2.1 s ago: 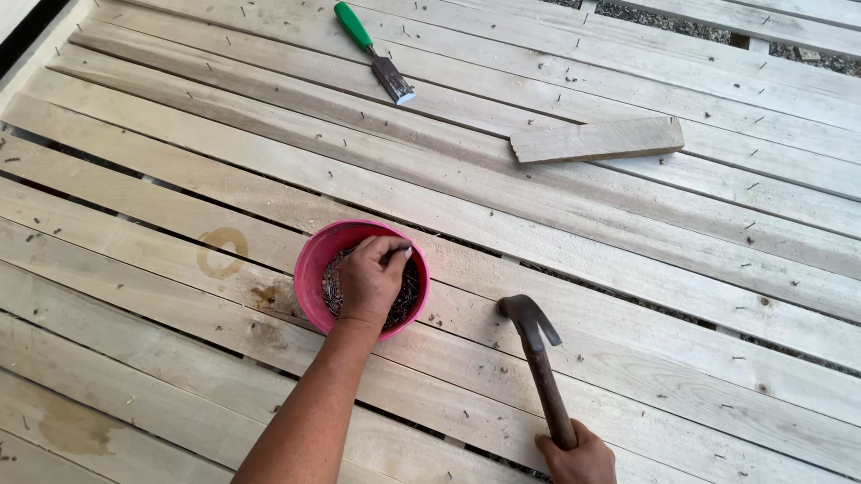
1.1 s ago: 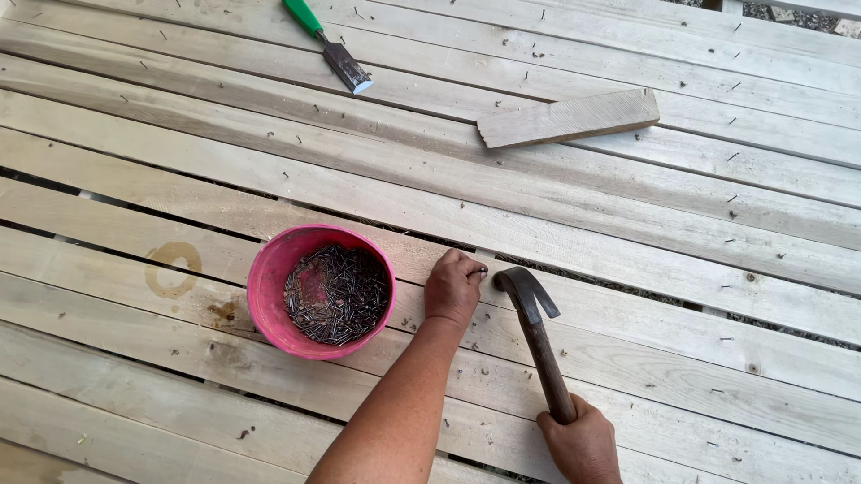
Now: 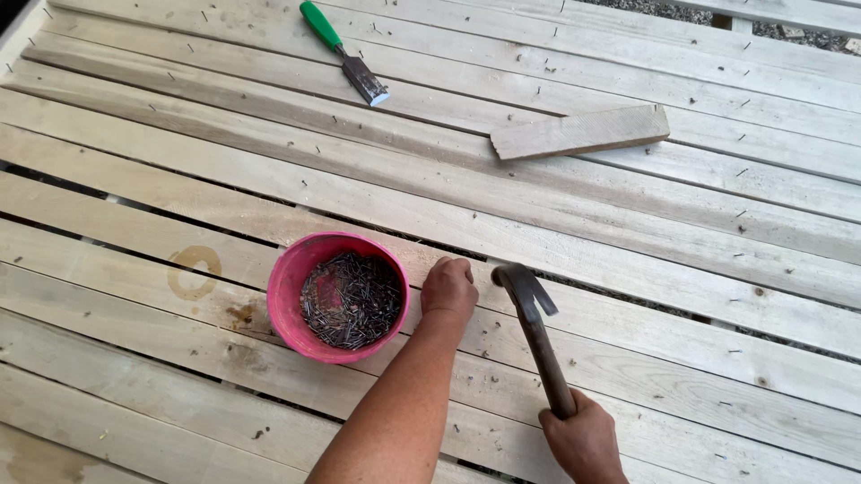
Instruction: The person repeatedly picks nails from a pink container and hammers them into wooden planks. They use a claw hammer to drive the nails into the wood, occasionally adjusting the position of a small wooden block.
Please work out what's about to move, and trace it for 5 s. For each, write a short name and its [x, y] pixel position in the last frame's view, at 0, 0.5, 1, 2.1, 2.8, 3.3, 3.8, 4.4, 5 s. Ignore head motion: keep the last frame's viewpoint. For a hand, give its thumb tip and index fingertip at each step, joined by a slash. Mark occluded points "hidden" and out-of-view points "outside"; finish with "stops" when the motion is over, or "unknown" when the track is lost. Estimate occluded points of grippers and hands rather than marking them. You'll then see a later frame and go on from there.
claw hammer: [541, 344] [545, 337] [551, 323] [554, 312] [564, 293] [571, 291] [561, 295] [559, 291] [569, 298]
small metal nail: hidden hidden hidden hidden [372, 241] [474, 227] [495, 242] [498, 236] [502, 241]
left hand: [462, 286]/[467, 285] [467, 283]/[470, 282] [406, 250]/[402, 233] [390, 254]/[388, 252] [371, 242]/[371, 238] [480, 231]/[480, 220] [497, 244]/[494, 242] [503, 242]/[499, 241] [504, 247]/[499, 247]
right hand: [542, 411]/[551, 402] [549, 409]/[556, 405] [547, 384]/[555, 387] [550, 371]/[560, 367] [549, 331]/[565, 342] [550, 332]/[567, 350] [545, 340]/[558, 356] [546, 341]/[559, 356] [549, 349]/[565, 365]

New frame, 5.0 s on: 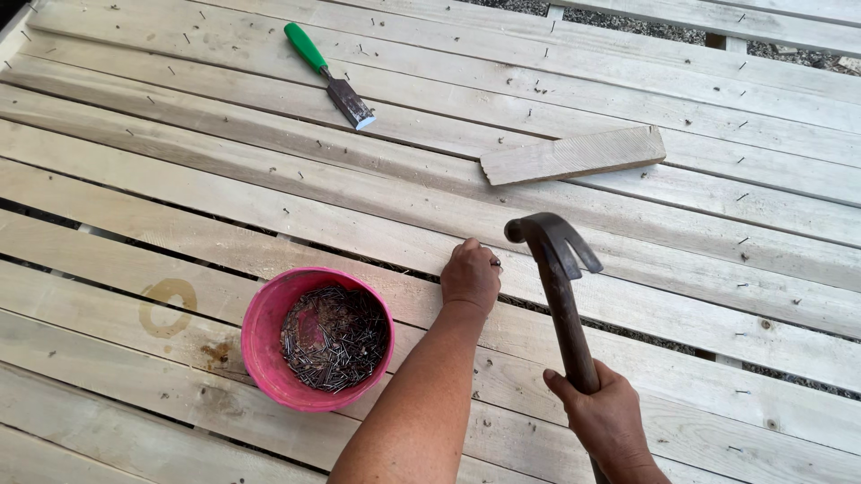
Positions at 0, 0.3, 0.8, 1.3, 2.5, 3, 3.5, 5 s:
claw hammer: [566, 323] [555, 324] [548, 327] [552, 326] [563, 312] stops
pink container of nails: [318, 339] [318, 339] [318, 339] [318, 339] [331, 310] [361, 269] stops
small metal nail: hidden hidden hidden hidden hidden hidden [410, 270] [395, 281]
left hand: [499, 269]/[494, 268] [498, 268]/[493, 261] [478, 304]/[466, 263] [473, 291]/[470, 258] [387, 284]/[372, 271] [411, 278]/[414, 267] [405, 265]/[409, 261] [394, 285]/[402, 278]
right hand: [546, 377]/[564, 393] [547, 383]/[564, 392] [550, 385]/[566, 382] [546, 388]/[563, 382] [547, 351]/[559, 355] stops

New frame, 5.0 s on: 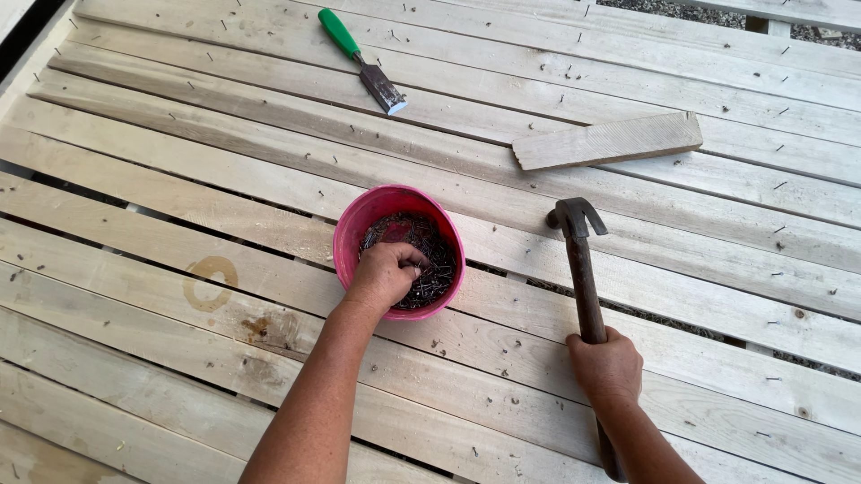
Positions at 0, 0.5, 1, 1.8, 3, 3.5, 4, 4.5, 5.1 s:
claw hammer: [587, 301] [587, 301] [586, 298] [578, 298] [578, 291] [575, 283] [580, 286] stops
small metal nail: [420, 266] [420, 251] [487, 187] [518, 220] [523, 221] hidden hidden hidden hidden
left hand: [419, 270]/[427, 263] [423, 251]/[426, 240] [494, 189]/[491, 185] [519, 224]/[519, 222] [498, 249]/[500, 230] [509, 257]/[502, 224] [505, 255]/[503, 223] [414, 214]/[416, 208] [432, 256]/[432, 244]
right hand: [571, 341]/[581, 346] [571, 342]/[582, 346] [564, 334]/[578, 343] [570, 349]/[575, 352] [571, 347]/[584, 341] [578, 342]/[586, 334] stops

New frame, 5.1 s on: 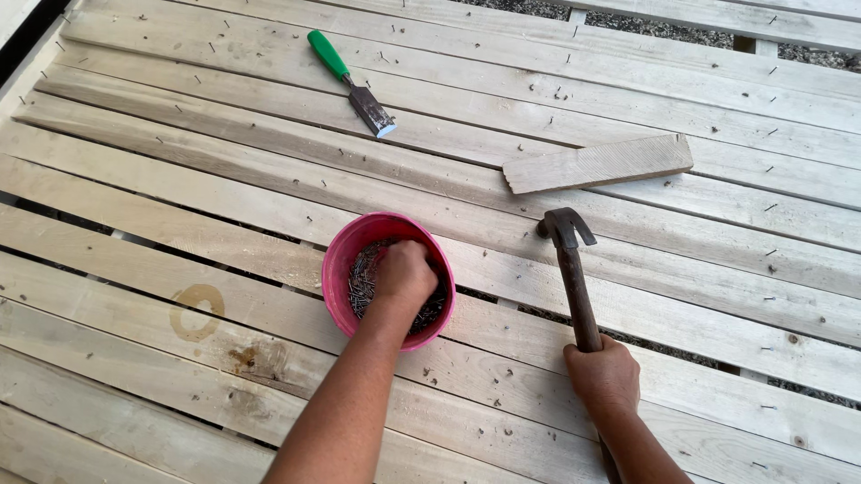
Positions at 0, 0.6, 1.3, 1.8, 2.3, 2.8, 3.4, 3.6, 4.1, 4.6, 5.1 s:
claw hammer: [580, 305] [580, 306] [588, 283] [582, 292] [577, 299] [584, 302] [594, 287] [601, 297] [586, 289] stops
pink container of nails: [387, 281] [365, 242] stops
small wooden block: [599, 163] [599, 163] [600, 164] [594, 173] [594, 173] [594, 173] [594, 173] [594, 173] [594, 173] [596, 174] [521, 174]
small metal nail: hidden hidden [472, 193] [519, 214] [518, 219] [524, 217] [523, 216] [516, 215] hidden hidden hidden
left hand: [425, 273]/[425, 261] [381, 215]/[385, 205] [477, 192]/[474, 191] [525, 219]/[522, 218] [520, 221]/[518, 218] [527, 219]/[524, 217] [526, 222]/[524, 216] [519, 216]/[518, 213] [506, 214]/[503, 211] [521, 209]/[519, 206] [455, 211]/[452, 208]
right hand: [571, 350]/[577, 350] [573, 354]/[576, 354] [570, 324]/[578, 328] [563, 342]/[572, 344] [561, 350]/[565, 361] [564, 352]/[571, 361] [577, 342]/[592, 347] [585, 355]/[595, 356] [570, 348]/[580, 352] [569, 347]/[574, 355] [567, 338]/[570, 345]

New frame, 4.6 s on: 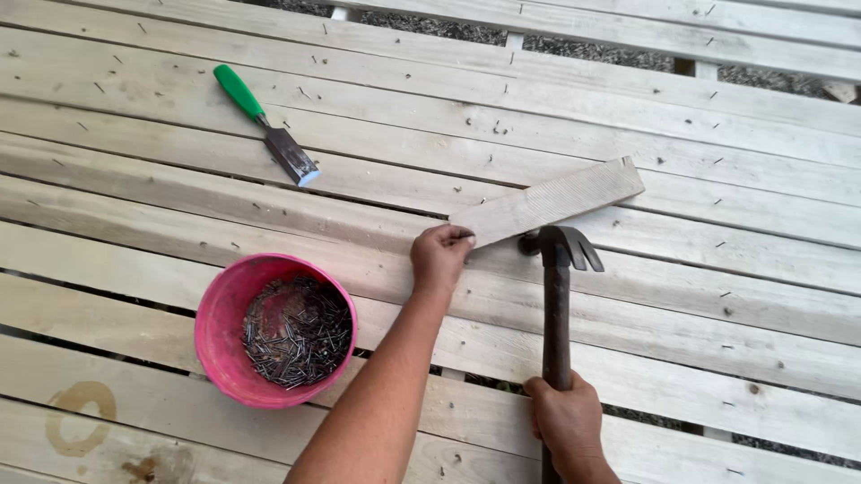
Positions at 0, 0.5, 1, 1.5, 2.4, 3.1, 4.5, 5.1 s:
claw hammer: [556, 329] [553, 323] [552, 323] [550, 326] [552, 332] [541, 318] [551, 308] [537, 314]
small wooden block: [546, 203] [468, 206] [426, 194] [416, 206] stops
left hand: [474, 239]/[472, 236] [404, 246]/[401, 243] [357, 237]/[354, 237] [480, 248]/[478, 244] [484, 247]/[480, 244] [484, 248]/[481, 244] [464, 283]/[461, 252] [460, 272]/[462, 244]
right hand: [531, 386]/[538, 395] [529, 377]/[533, 383] [530, 374]/[534, 381] [528, 380]/[532, 387] [531, 391]/[536, 391] [527, 380]/[541, 373] [526, 367]/[536, 361] [524, 359]/[534, 361]

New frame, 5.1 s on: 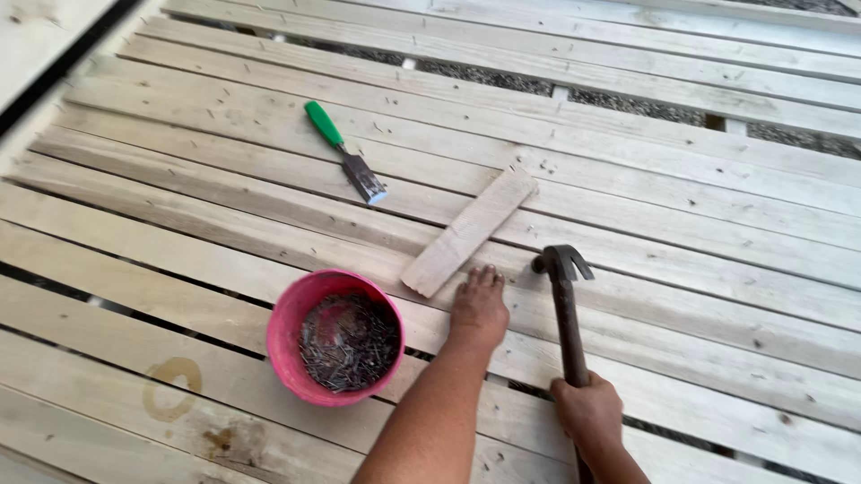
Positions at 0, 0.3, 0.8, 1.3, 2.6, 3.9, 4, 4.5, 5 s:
claw hammer: [569, 342] [579, 345] [572, 347] [567, 324] [514, 374] [405, 362] [409, 362] [423, 374] [420, 369]
pink container of nails: [335, 337] [335, 337] [335, 337] [335, 337] [356, 329] [241, 335] [236, 328] [241, 312] [254, 310]
left hand: [495, 296]/[497, 271] [507, 305]/[505, 280] [497, 307]/[501, 279] [433, 273]/[438, 266] [410, 342]/[385, 306] [302, 352]/[274, 303] [294, 348]/[271, 297] [283, 339]/[275, 302] [277, 319]/[278, 314]
right hand: [555, 385]/[564, 387] [566, 394]/[576, 395] [559, 390]/[570, 391] [552, 370]/[561, 378] [487, 414]/[500, 431] [379, 392]/[394, 418] [385, 392]/[398, 417] [401, 409]/[420, 416] [399, 407]/[418, 415]

